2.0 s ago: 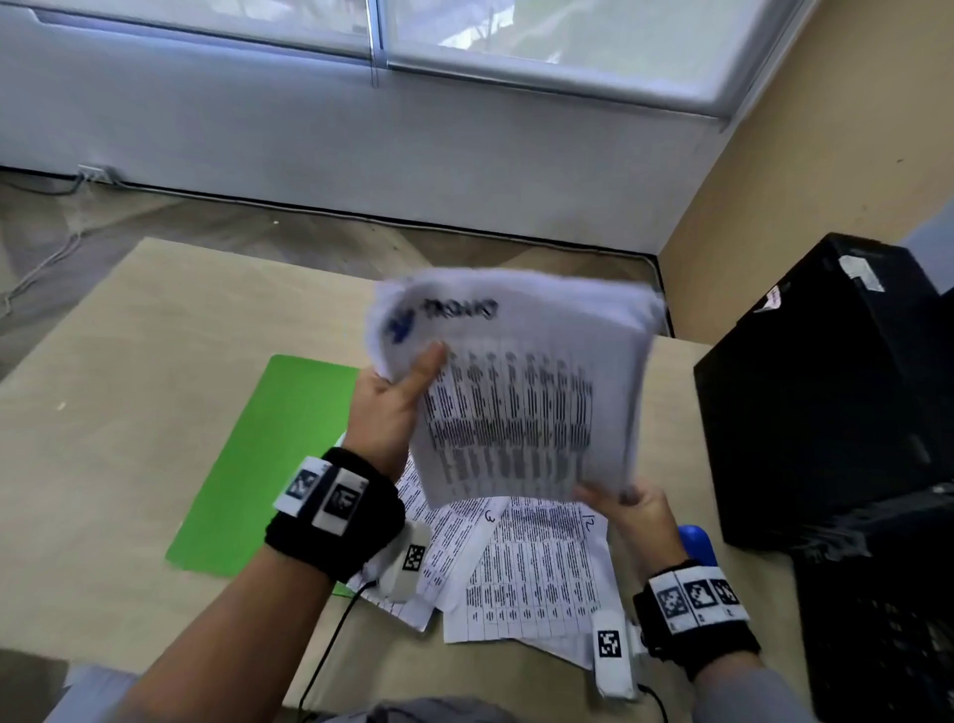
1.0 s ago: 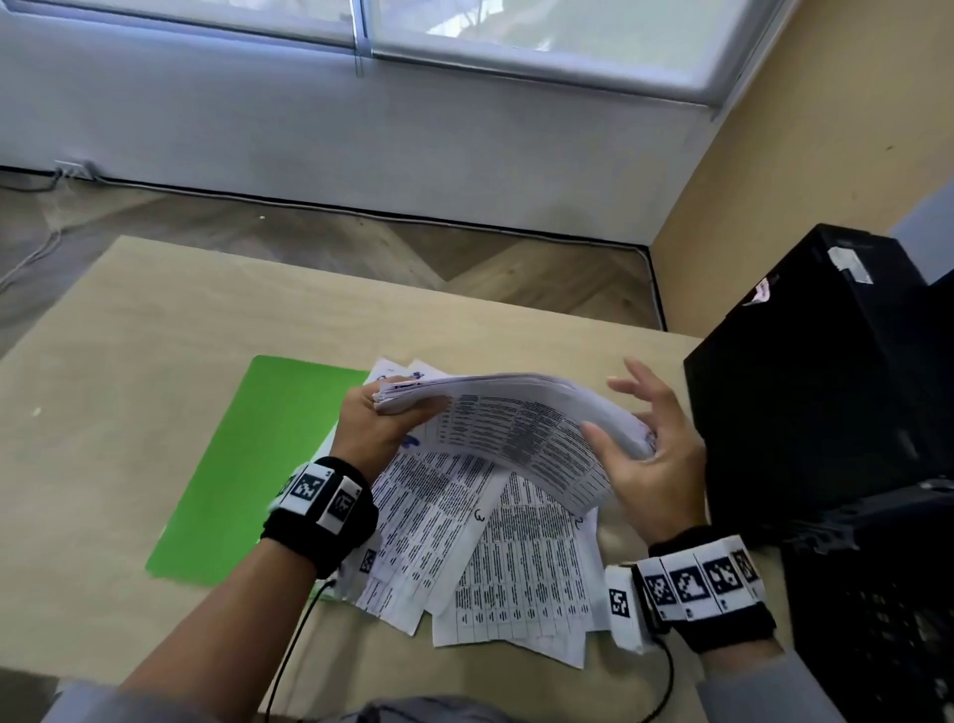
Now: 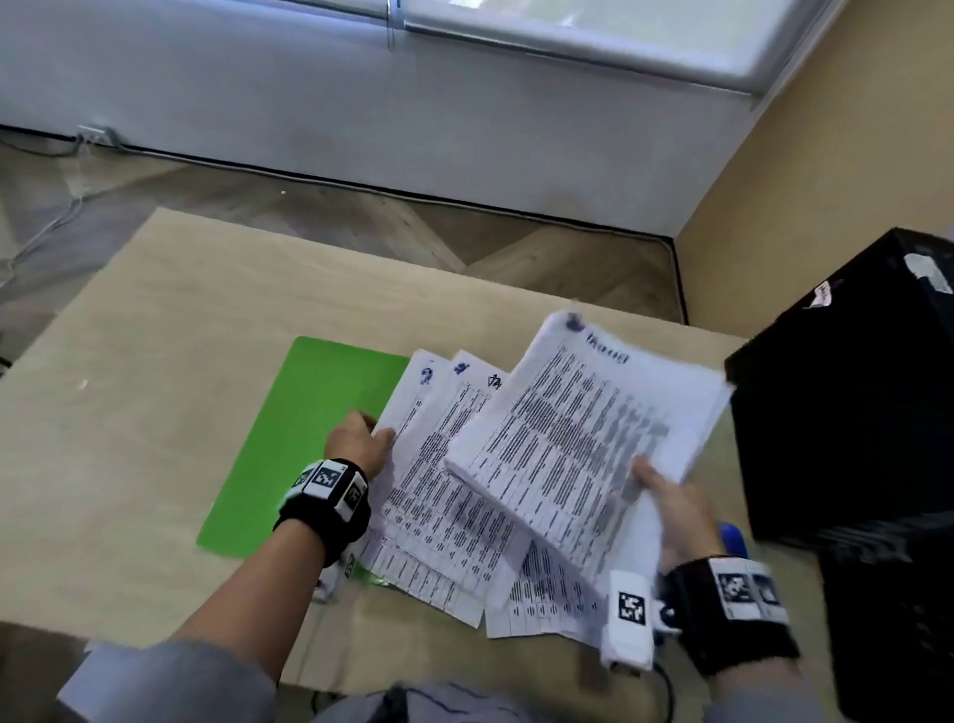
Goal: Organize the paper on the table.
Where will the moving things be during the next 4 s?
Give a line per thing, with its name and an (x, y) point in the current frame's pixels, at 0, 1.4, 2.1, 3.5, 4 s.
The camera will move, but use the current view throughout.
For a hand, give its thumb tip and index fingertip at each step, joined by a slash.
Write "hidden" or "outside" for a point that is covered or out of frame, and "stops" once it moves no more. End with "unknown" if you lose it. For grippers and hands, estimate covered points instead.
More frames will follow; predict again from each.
stack of printed tasklist papers: (584, 444) (675, 447) (659, 531) (618, 542) (630, 591)
loose printed sheets: (522, 574) (522, 574) (531, 519) (494, 498) (530, 435)
printed tasklist sheets marked 5: (410, 477) (422, 452) (435, 440) stops
left hand: (390, 429)/(374, 430) (456, 446)/(446, 451) (541, 451)/(512, 437) (534, 442)/(531, 461) (558, 458)/(561, 482)
right hand: (621, 469)/(621, 474) (740, 469)/(753, 449) (714, 553)/(716, 542) (678, 551)/(675, 540) (736, 560)/(729, 519)

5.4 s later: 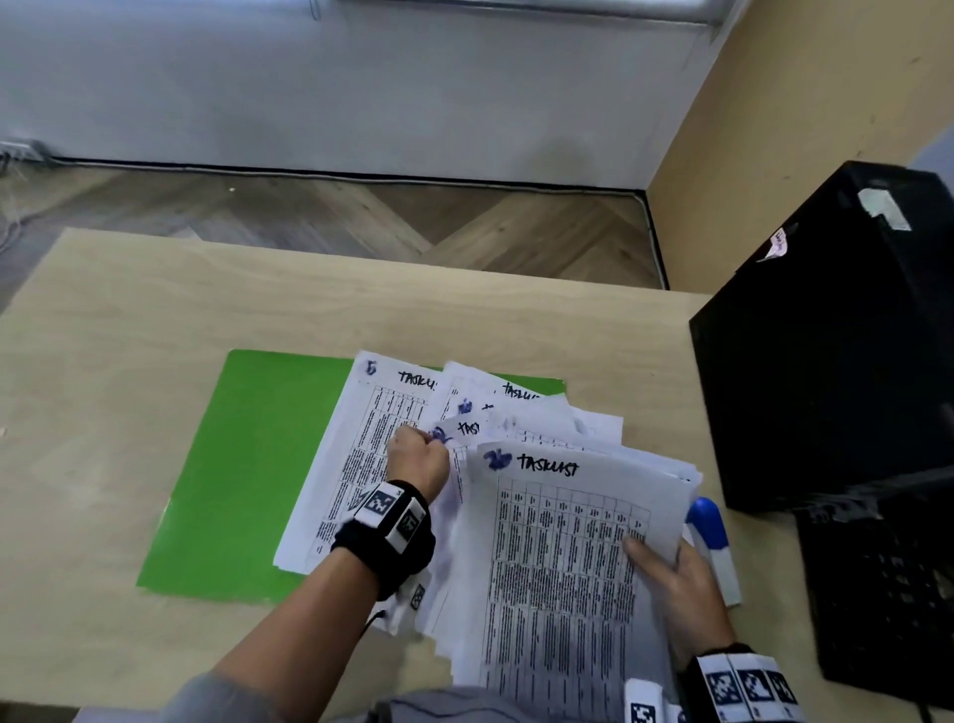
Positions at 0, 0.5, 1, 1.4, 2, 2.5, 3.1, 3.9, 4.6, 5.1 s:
stack of printed tasklist papers: (566, 574) (551, 570) (545, 569) (552, 555) (542, 561) (548, 577) (527, 552) (492, 480) (519, 529) (460, 534)
loose printed sheets: (492, 410) (501, 410) (507, 456) (539, 443) (505, 393) (493, 458) (494, 397) hidden hidden hidden
printed tasklist sheets marked 5: (358, 462) (358, 462) (358, 462) (358, 462) (358, 462) (358, 462) (358, 462) (358, 462) (381, 462) (348, 478)
left hand: (434, 441)/(430, 444) (456, 437)/(437, 441) (411, 444)/(428, 438) (453, 456)/(447, 456) (441, 464)/(427, 461) (421, 449)/(413, 464) (408, 457)/(403, 483) (435, 464)/(431, 443) (378, 475)/(363, 479) (354, 473)/(354, 485)
right hand: (621, 541)/(627, 515) (607, 505)/(612, 486) (604, 527)/(595, 533) (624, 537)/(620, 497) (590, 519)/(605, 480) (625, 534)/(622, 532) (595, 487)/(586, 478) (554, 468)/(562, 429) (578, 506)/(578, 490) (513, 508)/(525, 502)

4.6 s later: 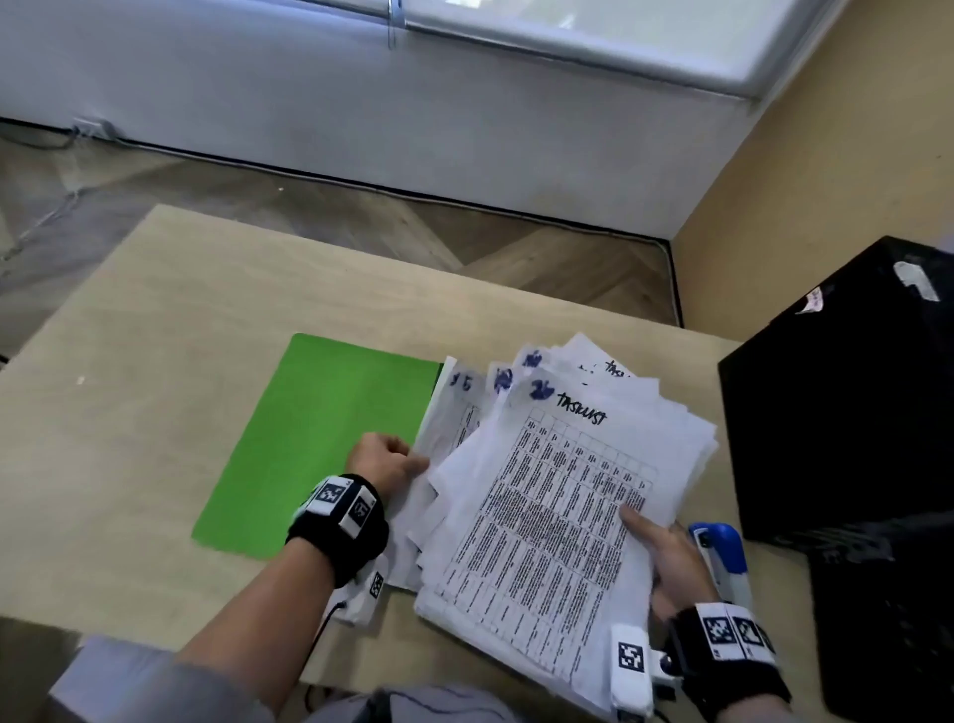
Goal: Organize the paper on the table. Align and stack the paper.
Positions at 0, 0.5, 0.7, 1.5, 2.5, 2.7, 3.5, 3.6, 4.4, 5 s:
stack of printed tasklist papers: (555, 529) (498, 528) (512, 511) (492, 490) (547, 393) (538, 387) (533, 378) (532, 373) (589, 421) (569, 439)
printed tasklist sheets marked 5: (444, 447) (408, 458) (413, 453) hidden hidden hidden hidden hidden hidden hidden
left hand: (427, 463)/(414, 465) (404, 459)/(406, 468) (398, 450)/(394, 468) (434, 411)/(426, 442) (503, 386)/(494, 338) (502, 364)/(477, 312) (453, 339)/(465, 327) (445, 343)/(467, 335) (465, 382)/(452, 347) (450, 386)/(454, 356)
right hand: (614, 514)/(613, 500) (550, 510)/(559, 508) (568, 500)/(572, 497) (544, 468)/(561, 458) (599, 420)/(630, 373) (597, 403)/(628, 367) (661, 459)/(648, 438) (670, 455)/(659, 421) (666, 460)/(681, 433) (655, 485)/(672, 461)

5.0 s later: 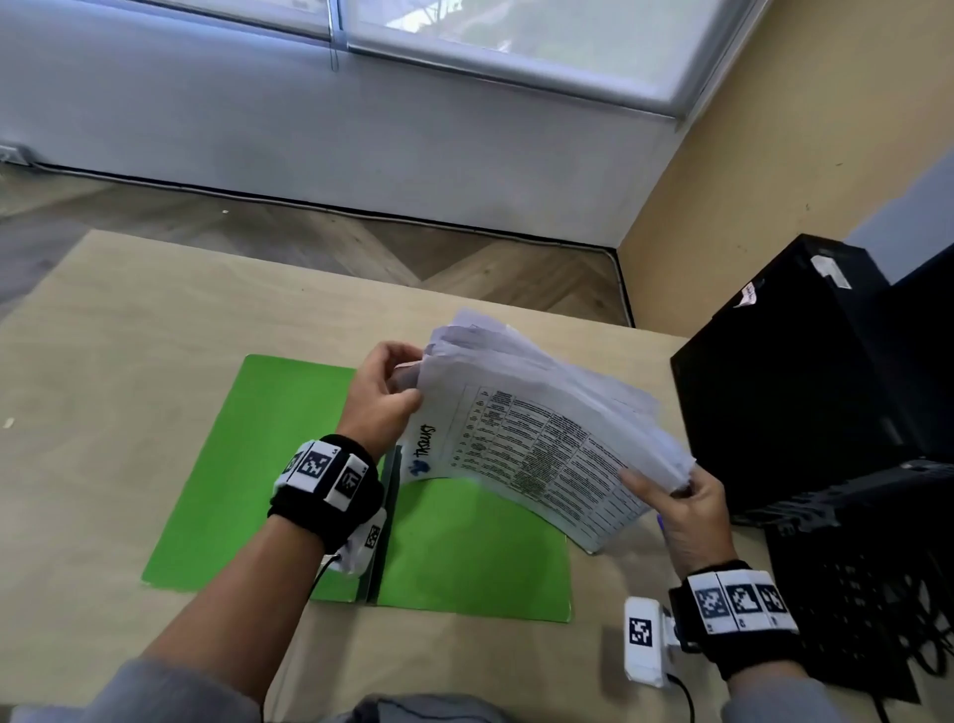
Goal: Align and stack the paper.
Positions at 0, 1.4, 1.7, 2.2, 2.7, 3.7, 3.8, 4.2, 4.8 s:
stack of printed tasklist papers: (540, 440) (529, 475) (547, 435) (519, 362) (518, 414) (513, 395) (545, 433) (545, 423) (557, 406)
left hand: (419, 398)/(421, 367) (577, 480)/(616, 418) (511, 415)/(444, 371) (467, 357)/(472, 340) (471, 416)/(466, 448) (467, 387)/(464, 364) (492, 420)/(487, 395) (504, 406)/(480, 355) (513, 294)/(491, 309)
right hand: (624, 477)/(637, 452) (579, 468)/(581, 453) (621, 431)/(627, 421) (628, 450)/(635, 421) (608, 419)/(616, 414) (618, 491)/(638, 441) (598, 481)/(619, 451) (595, 439)/(630, 405) (613, 415)/(712, 368)

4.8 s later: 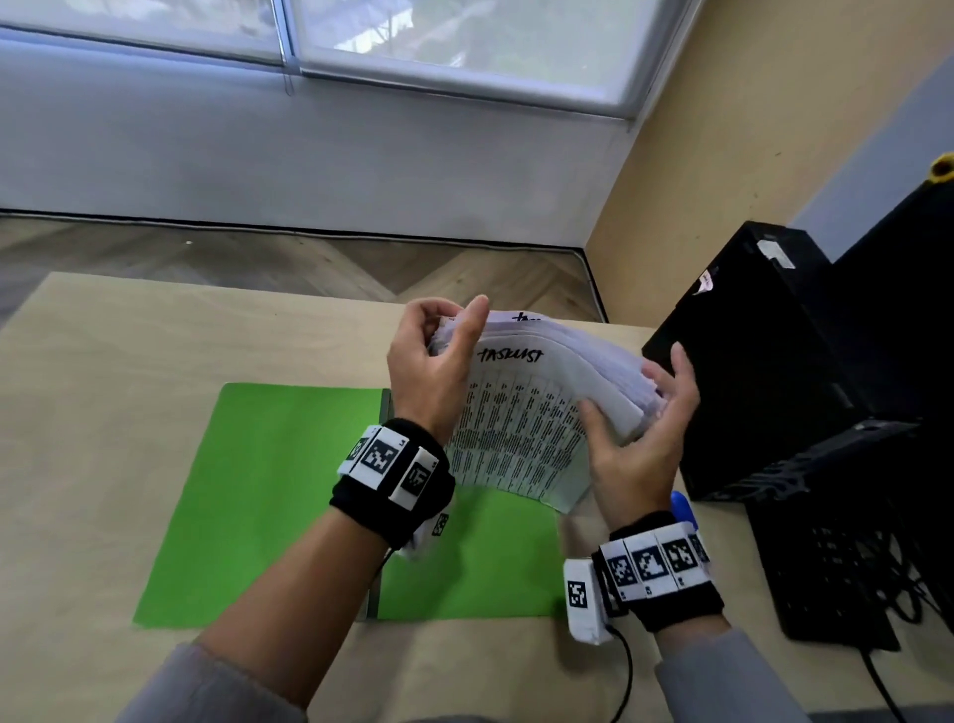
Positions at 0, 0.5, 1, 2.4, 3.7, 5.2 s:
stack of printed tasklist papers: (534, 402) (541, 400) (541, 414) (532, 343) (500, 437) (508, 387)
left hand: (480, 300)/(462, 317) (484, 278)/(475, 319) (475, 279)/(474, 312) (486, 367)/(472, 335) (480, 345)/(455, 366) (468, 349)/(444, 340)
right hand: (587, 407)/(673, 353) (598, 399)/(626, 341) (614, 378)/(621, 353) (577, 384)/(591, 353) (520, 387)/(551, 366) (557, 384)/(609, 323)

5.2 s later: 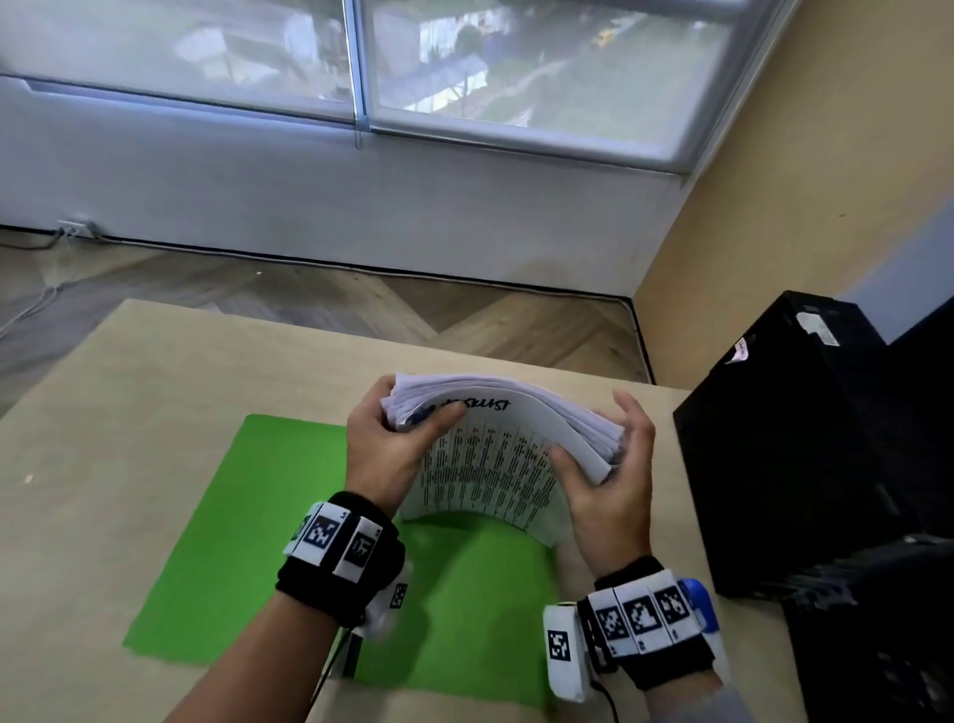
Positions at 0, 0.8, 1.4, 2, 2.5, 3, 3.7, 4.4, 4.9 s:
stack of printed tasklist papers: (499, 450) (506, 442) (492, 462) (532, 397) (496, 424) (495, 463) (515, 470) (520, 456) (480, 455)
left hand: (461, 408)/(439, 396) (450, 337)/(434, 376) (479, 398)/(460, 403) (427, 444)/(416, 423) (447, 443)/(434, 425) (451, 464)/(432, 434) (466, 485)/(460, 482) (487, 452)/(468, 440) (433, 447)/(430, 438)
right hand: (554, 452)/(613, 393) (565, 439)/(585, 409) (557, 444)/(582, 425) (582, 433)/(586, 428) (541, 450)/(554, 428) (531, 494)/(551, 467) (528, 528)/(541, 533) (554, 458)/(566, 435) (536, 531)/(548, 513)

